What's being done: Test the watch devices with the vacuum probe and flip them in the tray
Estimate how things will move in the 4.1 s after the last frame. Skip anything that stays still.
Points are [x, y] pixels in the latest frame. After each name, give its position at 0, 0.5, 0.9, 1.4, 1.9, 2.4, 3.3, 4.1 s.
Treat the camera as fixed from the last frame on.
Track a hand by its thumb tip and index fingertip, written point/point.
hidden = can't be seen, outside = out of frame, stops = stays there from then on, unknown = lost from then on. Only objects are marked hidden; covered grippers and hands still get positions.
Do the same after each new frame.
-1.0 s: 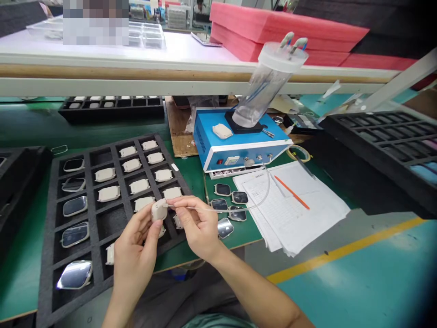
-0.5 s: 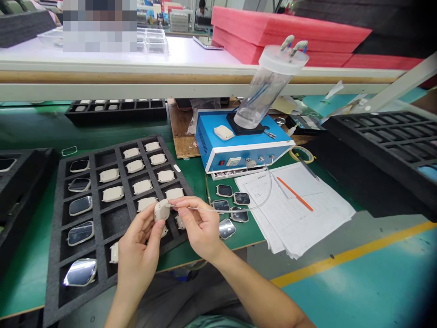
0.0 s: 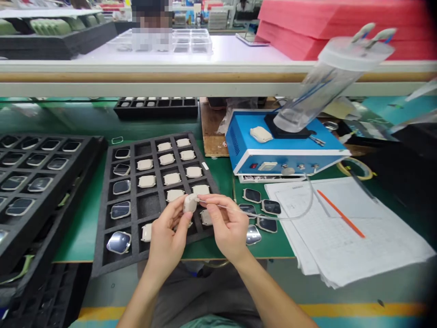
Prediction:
beige smartwatch body: [190, 203] [190, 203] [189, 202] [179, 198] [156, 201] stops
beige smartwatch body: [253, 235] [253, 235] [253, 235] [253, 235] [253, 235] [262, 228] [197, 202] [197, 202]
vacuum probe with clear tube: [247, 214] [247, 214] [248, 211] [261, 216] [357, 231] [420, 249] [252, 215] [252, 214]
left hand: [192, 211]/[190, 197] [192, 211]/[189, 197] [193, 209]/[187, 195] [172, 205]/[174, 192] [153, 202]/[154, 189] [258, 232]/[258, 226] [203, 209]/[195, 197] [204, 209]/[196, 195]
right hand: [209, 204]/[204, 203] [209, 204]/[203, 203] [209, 202]/[203, 200] [219, 205]/[213, 204] [319, 211]/[310, 207] [364, 222]/[354, 220] [216, 207]/[212, 202] [217, 206]/[211, 202]

